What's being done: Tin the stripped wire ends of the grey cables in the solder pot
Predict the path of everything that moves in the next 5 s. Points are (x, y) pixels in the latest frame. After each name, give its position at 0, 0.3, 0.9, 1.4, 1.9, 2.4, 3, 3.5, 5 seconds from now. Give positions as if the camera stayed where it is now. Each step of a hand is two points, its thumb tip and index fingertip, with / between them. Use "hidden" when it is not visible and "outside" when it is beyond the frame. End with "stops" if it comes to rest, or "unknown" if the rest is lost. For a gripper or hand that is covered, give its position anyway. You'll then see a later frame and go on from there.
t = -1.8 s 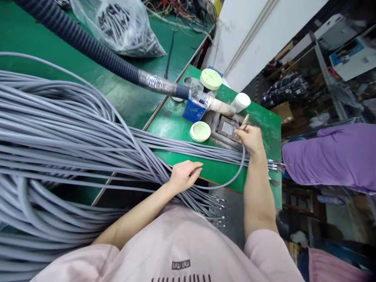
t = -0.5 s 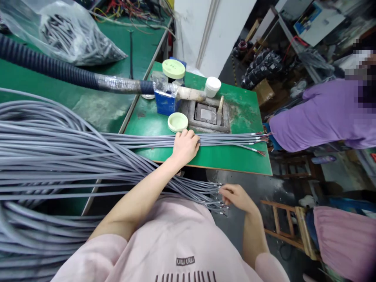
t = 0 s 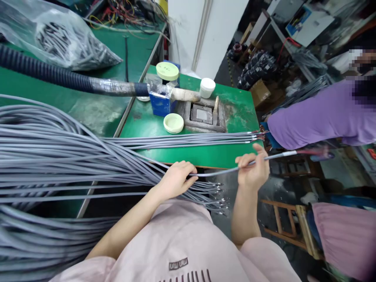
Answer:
grey cable with stripped ends: (229, 171) (199, 183) (203, 206) (202, 205) (197, 180) (204, 201) (207, 183) (209, 160) (211, 149)
left hand: (198, 175)/(197, 174) (195, 171)/(193, 174) (188, 164)/(187, 165) (187, 167)/(187, 166) (186, 162)/(184, 160) (195, 175)/(195, 174) (194, 172)/(191, 172) (174, 155)/(174, 154) (174, 154)/(175, 156)
right hand: (254, 153)/(247, 147) (192, 183)/(187, 187) (194, 177)/(190, 185) (193, 175)/(190, 182) (190, 177)/(187, 181) (196, 171)/(190, 178) (194, 168)/(194, 170) (183, 123)/(187, 129) (207, 108)/(209, 110)

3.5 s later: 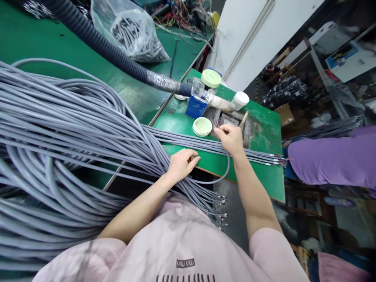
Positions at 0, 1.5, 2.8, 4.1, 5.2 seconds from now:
grey cable with stripped ends: (227, 172) (226, 159) (231, 158) (213, 191) (205, 206)
left hand: (198, 157)/(197, 156) (198, 156)/(198, 158) (198, 156)/(197, 157) (208, 156)/(208, 156) (220, 186)/(218, 194)
right hand: (216, 129)/(218, 136) (236, 121)/(237, 123) (238, 122)/(238, 126) (212, 161)/(208, 158) (217, 168)/(219, 175)

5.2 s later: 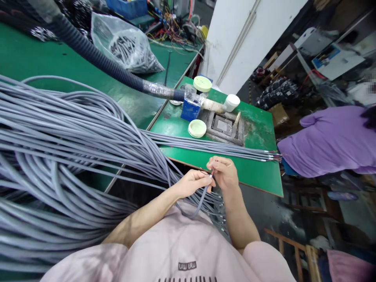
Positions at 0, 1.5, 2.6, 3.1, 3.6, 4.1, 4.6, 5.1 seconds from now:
grey cable with stripped ends: (201, 201) (199, 196) (224, 188) (248, 146) (228, 139) (224, 141) (242, 135) (240, 133)
left hand: (215, 180)/(214, 189) (203, 174)/(206, 181) (199, 160)/(205, 156) (188, 154)/(191, 152) (190, 155)/(192, 153) (190, 156)/(193, 153) (188, 155)/(189, 148) (189, 156)/(190, 148)
right hand: (212, 164)/(214, 170) (201, 158)/(202, 164) (220, 162)/(218, 153) (233, 122)/(228, 120) (209, 113)/(207, 114) (205, 115)/(204, 115) (238, 110)/(236, 111) (238, 113)/(236, 114)

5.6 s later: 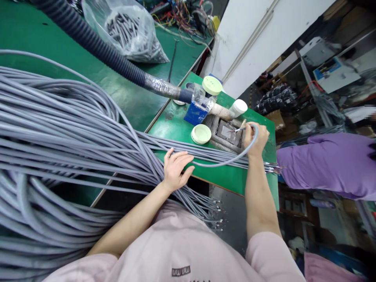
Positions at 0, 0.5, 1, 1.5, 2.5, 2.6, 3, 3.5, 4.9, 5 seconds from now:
grey cable with stripped ends: (248, 149) (231, 214) (216, 229) (211, 231) (212, 224) (211, 225) (215, 223) (216, 225) hidden hidden
grey cable with stripped ends: hidden hidden hidden hidden hidden hidden hidden hidden (255, 209) (241, 218)
left hand: (192, 166)/(195, 159) (211, 176)/(217, 174) (212, 187)/(212, 193) (205, 186)/(208, 186) (208, 183)/(207, 187) (207, 183)/(206, 188) (210, 181)/(209, 187) (215, 181)/(207, 187) (225, 198)/(223, 196) (226, 198)/(225, 192)
right hand: (248, 126)/(245, 126) (224, 195)/(223, 192) (213, 212)/(210, 209) (209, 213)/(204, 211) (212, 212)/(204, 208) (212, 213)/(203, 209) (213, 208)/(208, 207) (212, 208)/(211, 206) (276, 199)/(269, 189) (253, 202)/(244, 194)

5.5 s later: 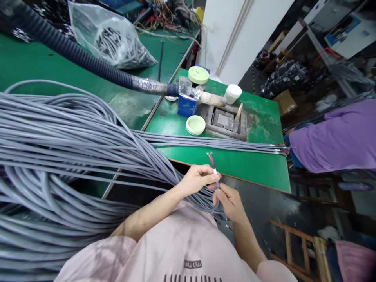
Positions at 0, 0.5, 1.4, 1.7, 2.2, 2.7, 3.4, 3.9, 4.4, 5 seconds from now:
grey cable with stripped ends: (217, 200) (217, 202) (215, 207) (213, 208) (212, 207) (213, 183) (217, 201) (216, 193) (228, 185) (223, 157)
left hand: (221, 177)/(218, 180) (222, 171)/(214, 176) (217, 167)/(212, 171) (217, 170)/(212, 169) (214, 169)/(210, 169) (210, 164)/(208, 165) (219, 182)/(218, 183) (209, 166)/(206, 169) (182, 147)/(180, 152) (196, 157)/(194, 159)
right hand: (217, 189)/(208, 191) (215, 186)/(210, 192) (220, 178)/(214, 187) (219, 178)/(213, 189) (216, 176)/(210, 185) (209, 178)/(205, 183) (218, 174)/(216, 176) (214, 171)/(213, 174) (225, 156)/(227, 163) (200, 122)/(202, 126)

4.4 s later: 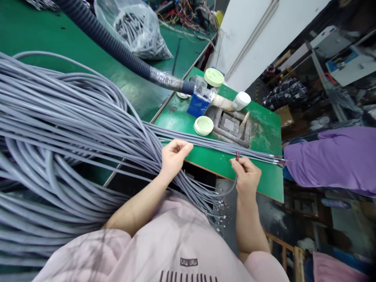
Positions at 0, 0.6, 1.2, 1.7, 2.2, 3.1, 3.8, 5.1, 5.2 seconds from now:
grey cable with stripped ends: (232, 188) (228, 160) (233, 158) (238, 157) (236, 157) (237, 157) (244, 165) (227, 200) (223, 201)
left hand: (193, 145)/(189, 149) (202, 157)/(200, 158) (202, 157)/(199, 158) (203, 157)/(200, 159) (204, 157)/(200, 158) (204, 156)/(200, 158) (204, 156)/(201, 158) (228, 175)/(229, 170) (226, 174)/(229, 179)
right hand: (232, 160)/(233, 166) (210, 123)/(211, 128) (220, 121)/(223, 126) (238, 123)/(239, 127) (236, 125)/(237, 127) (236, 125)/(236, 126) (242, 133)/(242, 140) (230, 176)/(229, 163) (226, 177)/(227, 163)

